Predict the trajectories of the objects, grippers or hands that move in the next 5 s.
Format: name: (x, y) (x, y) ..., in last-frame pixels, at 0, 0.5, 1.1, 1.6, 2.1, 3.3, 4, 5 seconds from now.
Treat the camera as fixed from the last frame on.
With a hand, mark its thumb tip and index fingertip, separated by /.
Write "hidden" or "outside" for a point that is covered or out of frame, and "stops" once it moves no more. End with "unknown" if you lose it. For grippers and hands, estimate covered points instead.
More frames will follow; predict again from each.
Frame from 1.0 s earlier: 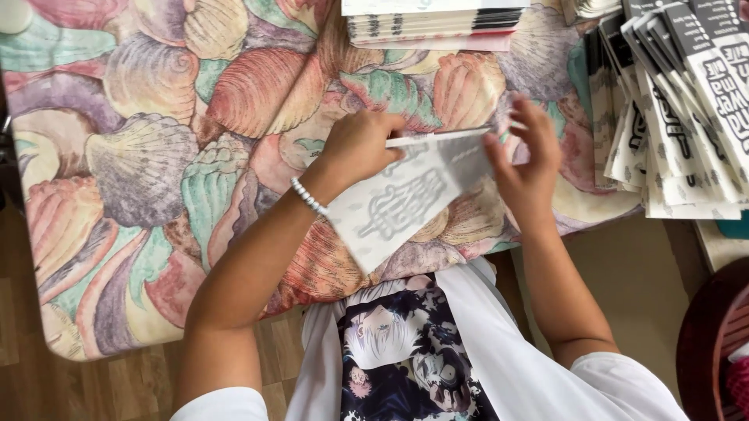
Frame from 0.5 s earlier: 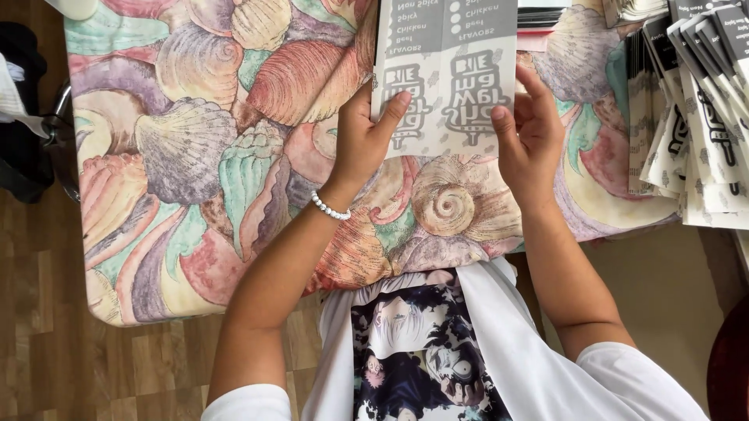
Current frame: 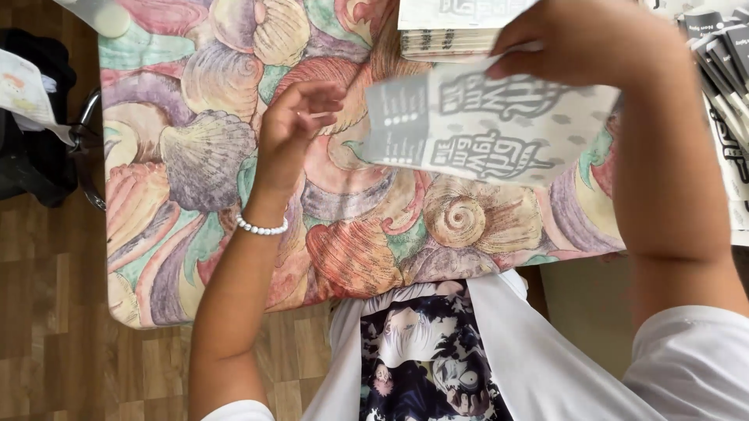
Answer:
black and white printed shawarma paper wrapper: (486, 120) (436, 145) (446, 150) stops
left hand: (317, 119)/(336, 88) (358, 137)/(357, 128) (367, 163)/(372, 159) (372, 190)/(375, 189) (371, 191)/(379, 191) (367, 193)/(380, 191) (373, 193)/(384, 191) (369, 193)/(389, 191)
right hand: (491, 74)/(499, 61) (424, 101)/(420, 95) (407, 211)/(406, 196) (407, 194)/(405, 187) (407, 183)/(406, 183) (489, 176)/(487, 180) (469, 180)/(466, 178) (497, 176)/(493, 175)

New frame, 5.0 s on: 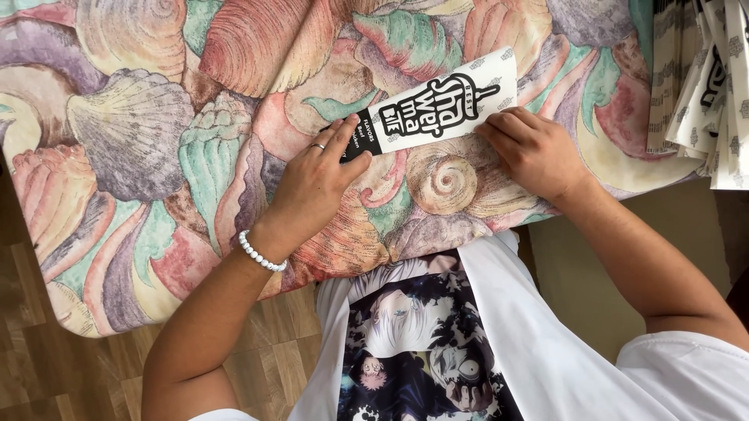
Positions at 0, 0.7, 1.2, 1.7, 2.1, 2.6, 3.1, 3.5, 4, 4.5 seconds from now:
black and white printed shawarma paper wrapper: (428, 109) (431, 109) (443, 98) (426, 105) (423, 107) (423, 108) (440, 98) (425, 105) (423, 111) (477, 112)
left hand: (342, 165)/(365, 160) (357, 159)/(361, 158) (359, 157)/(367, 157) (354, 156)/(370, 152) (363, 186)/(392, 145) (339, 161)/(362, 144) (349, 159)/(365, 148) (343, 167)/(383, 146) (338, 151)/(344, 134) (387, 128)/(393, 112)
right hand: (489, 133)/(485, 132) (501, 125)/(494, 128) (370, 123)/(377, 125) (511, 36)/(518, 73) (442, 151)/(432, 147) (505, 139)/(498, 140) (391, 125)/(374, 113) (504, 81)/(495, 81) (506, 144)/(497, 145) (456, 138)/(473, 96)

